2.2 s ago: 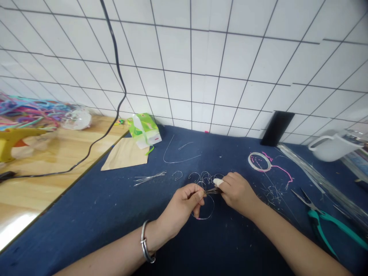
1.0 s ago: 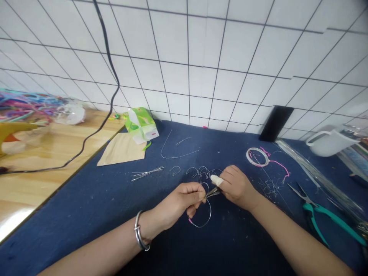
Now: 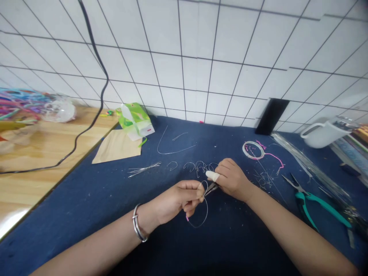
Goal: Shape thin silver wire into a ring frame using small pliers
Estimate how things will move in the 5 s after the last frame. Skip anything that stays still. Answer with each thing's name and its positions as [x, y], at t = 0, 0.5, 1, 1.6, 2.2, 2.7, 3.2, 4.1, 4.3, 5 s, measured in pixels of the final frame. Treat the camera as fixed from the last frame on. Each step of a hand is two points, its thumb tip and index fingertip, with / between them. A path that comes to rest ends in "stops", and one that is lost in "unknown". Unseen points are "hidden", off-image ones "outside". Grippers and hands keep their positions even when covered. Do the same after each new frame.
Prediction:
silver wire ring with pink beads: [197, 212] [200, 195] [207, 211] [213, 222] [184, 211] [190, 200] [193, 197] [196, 189] [188, 173] [190, 184]
small yellow-handled pliers: [213, 187] [219, 190] [227, 203] [233, 200] [225, 202] [246, 188] stops
small curved silver wire piece: hidden hidden hidden hidden hidden hidden hidden [212, 178] [215, 186] [208, 193]
left hand: [205, 193]/[201, 200] [196, 180]/[197, 181] [203, 194]/[203, 193] [210, 205]/[211, 201] [184, 195]/[184, 196] [190, 188]/[188, 186] [191, 188]/[187, 184] [191, 183]/[190, 182] [188, 174]/[186, 176] [184, 178]/[183, 177]
right hand: [214, 179]/[209, 177] [206, 187]/[207, 188] [215, 194]/[214, 194] [214, 200]/[213, 191] [221, 204]/[227, 198] [223, 168]/[221, 166] [216, 166]/[212, 164] [217, 174]/[211, 173] [221, 182]/[216, 179] [209, 190]/[208, 191]

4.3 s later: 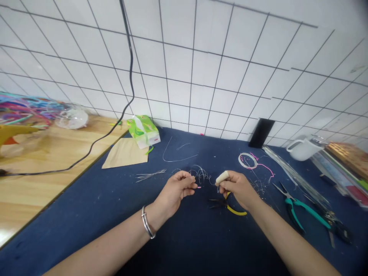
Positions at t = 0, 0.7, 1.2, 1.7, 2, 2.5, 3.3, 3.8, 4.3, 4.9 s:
silver wire ring with pink beads: [194, 177] [197, 187] [203, 185] [200, 186] [203, 187] [206, 183] [206, 188] [207, 193] [211, 199] [206, 208]
small curved silver wire piece: [218, 189] [211, 195] [210, 194] [209, 195] [212, 195] hidden hidden hidden hidden hidden
left hand: [195, 178]/[192, 180] [192, 181]/[190, 180] [199, 180]/[194, 180] [193, 181]/[193, 179] [200, 184]/[198, 182] [201, 180]/[198, 183] [202, 181]/[199, 184] [203, 184]/[200, 189] [206, 196]/[207, 198] [210, 196]/[208, 199]
right hand: [222, 185]/[219, 183] [212, 192]/[211, 193] [210, 197]/[207, 189] [210, 197]/[205, 193] [213, 189]/[211, 194] [212, 194]/[209, 195] [216, 187]/[213, 192] [219, 184]/[216, 192] [216, 188]/[215, 196] [213, 190]/[215, 197]

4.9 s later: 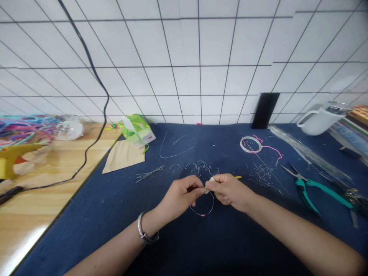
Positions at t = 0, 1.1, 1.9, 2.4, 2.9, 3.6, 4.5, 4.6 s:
silver wire ring with pink beads: [202, 202] [201, 195] [204, 203] [203, 206] [205, 203] [202, 199] [199, 211] [199, 208]
small curved silver wire piece: hidden [213, 188] [213, 197] [209, 200] [211, 196] [209, 190] [208, 194] [208, 194]
left hand: [205, 190]/[204, 193] [199, 181]/[201, 186] [203, 187]/[207, 192] [204, 192]/[208, 197] [204, 189]/[207, 195] [204, 186]/[204, 191] [205, 187]/[209, 198] [204, 187]/[209, 195]
right hand: [207, 183]/[212, 190] [218, 183]/[213, 186] [213, 187]/[209, 188] [209, 188]/[207, 191] [211, 186]/[207, 185] [210, 179]/[209, 172] [209, 185]/[215, 194] [209, 187]/[215, 194]

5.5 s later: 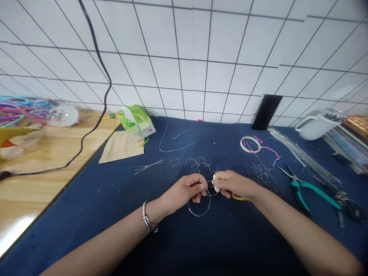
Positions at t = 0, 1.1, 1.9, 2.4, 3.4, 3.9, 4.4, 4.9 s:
silver wire ring with pink beads: [199, 202] [204, 204] [204, 196] [203, 197] [201, 189] [206, 181] stops
small curved silver wire piece: [212, 190] [214, 200] [215, 193] [215, 193] [207, 187] [210, 181] [210, 183] [208, 183]
left hand: [206, 185]/[208, 189] [207, 186]/[210, 187] [206, 181]/[207, 181] [206, 183]/[207, 184] [194, 169]/[201, 175] [196, 176]/[200, 178] [198, 178]/[198, 176] [197, 174]/[195, 179]
right hand: [212, 183]/[219, 190] [212, 191]/[217, 197] [212, 182]/[221, 188] [213, 183]/[222, 188] [211, 180]/[212, 187] [216, 173]/[215, 180] [215, 175]/[215, 181] [213, 176]/[214, 183]

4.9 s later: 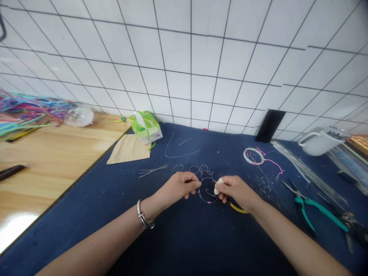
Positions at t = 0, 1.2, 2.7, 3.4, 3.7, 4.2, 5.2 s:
silver wire ring with pink beads: [209, 190] [208, 209] [211, 213] [207, 218] [209, 214] [208, 206] [214, 212]
left hand: [201, 182]/[199, 187] [206, 191]/[205, 193] [210, 201]/[214, 202] [207, 197]/[208, 201] [206, 191]/[211, 192] stops
right hand: [216, 186]/[217, 193] [219, 182]/[221, 192] [216, 185]/[218, 195] [220, 192]/[214, 193] [219, 188]/[221, 196] [217, 188]/[220, 198] [217, 193]/[215, 199]

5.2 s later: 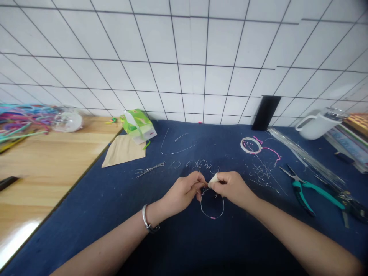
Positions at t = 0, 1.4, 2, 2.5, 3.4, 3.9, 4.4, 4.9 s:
silver wire ring with pink beads: [212, 203] [209, 205] [205, 203] [205, 204] [203, 210] [206, 208] [194, 190] [206, 187]
small curved silver wire piece: [209, 187] [208, 186] [208, 184] [208, 184] [211, 190] [213, 188] [200, 172] [202, 169]
left hand: [202, 183]/[206, 185] [202, 183]/[204, 187] [201, 179]/[203, 183] [205, 189]/[206, 186] [205, 192]/[206, 194] [208, 191]/[207, 193] [198, 174]/[199, 177] [206, 169]/[209, 172]
right hand: [214, 185]/[213, 191] [214, 181]/[220, 188] [214, 181]/[211, 183] [215, 180]/[212, 181] [218, 193]/[219, 195] [222, 205]/[219, 195] [211, 181]/[203, 181] [205, 197]/[204, 197]

